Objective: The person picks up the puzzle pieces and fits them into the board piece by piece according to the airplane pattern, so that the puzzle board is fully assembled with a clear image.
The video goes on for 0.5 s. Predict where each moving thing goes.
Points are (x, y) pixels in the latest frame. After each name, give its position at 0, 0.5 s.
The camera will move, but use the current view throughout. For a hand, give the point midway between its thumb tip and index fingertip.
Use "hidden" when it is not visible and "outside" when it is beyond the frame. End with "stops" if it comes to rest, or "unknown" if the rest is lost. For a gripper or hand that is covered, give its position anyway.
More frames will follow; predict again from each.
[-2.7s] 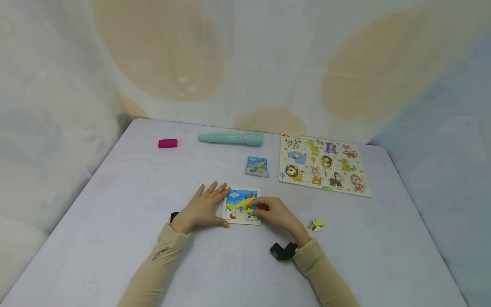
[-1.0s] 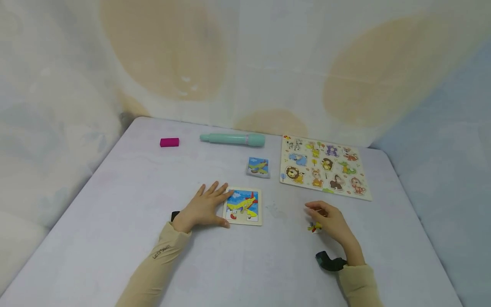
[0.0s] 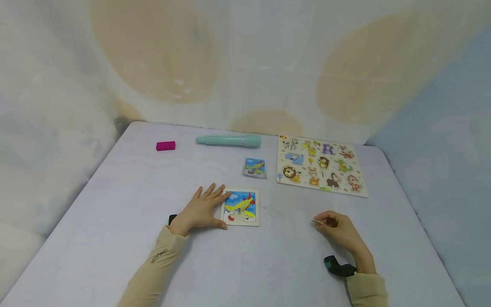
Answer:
yellow multicolored puzzle piece: (317, 222) (293, 198)
right hand: (317, 221) (294, 198)

